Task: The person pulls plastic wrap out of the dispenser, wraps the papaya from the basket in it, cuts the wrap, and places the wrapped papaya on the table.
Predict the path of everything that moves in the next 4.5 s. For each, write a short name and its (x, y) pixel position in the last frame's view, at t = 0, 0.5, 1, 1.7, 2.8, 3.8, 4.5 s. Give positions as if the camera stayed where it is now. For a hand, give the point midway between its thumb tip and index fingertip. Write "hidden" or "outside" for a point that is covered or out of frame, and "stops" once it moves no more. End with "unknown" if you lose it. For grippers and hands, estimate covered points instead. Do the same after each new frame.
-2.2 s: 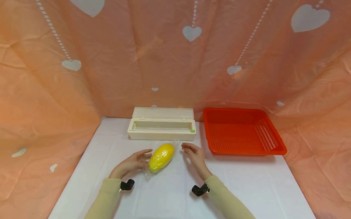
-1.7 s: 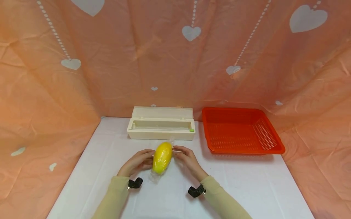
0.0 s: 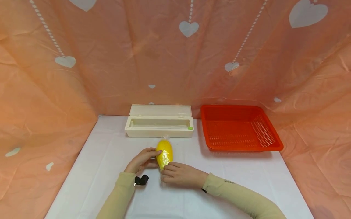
left hand: (159, 152) (159, 152) (159, 153) (158, 153) (151, 142) (142, 142) (149, 148)
right hand: (165, 177) (165, 174) (162, 158) (163, 158) (172, 155) (176, 158) (177, 147)

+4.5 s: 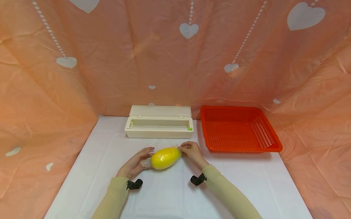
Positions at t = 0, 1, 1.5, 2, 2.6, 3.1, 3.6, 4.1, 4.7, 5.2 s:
left hand: (149, 149) (157, 152) stops
right hand: (177, 148) (174, 147) (172, 145) (175, 149) (169, 167) (165, 172) (165, 169) (165, 170) (165, 165) (164, 155)

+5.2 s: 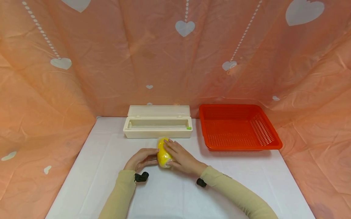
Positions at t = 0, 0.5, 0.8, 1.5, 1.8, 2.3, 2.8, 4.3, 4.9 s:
right hand: (163, 155) (163, 153) (164, 153) (166, 149) (166, 151) (169, 149) (168, 152) (174, 150) (177, 149)

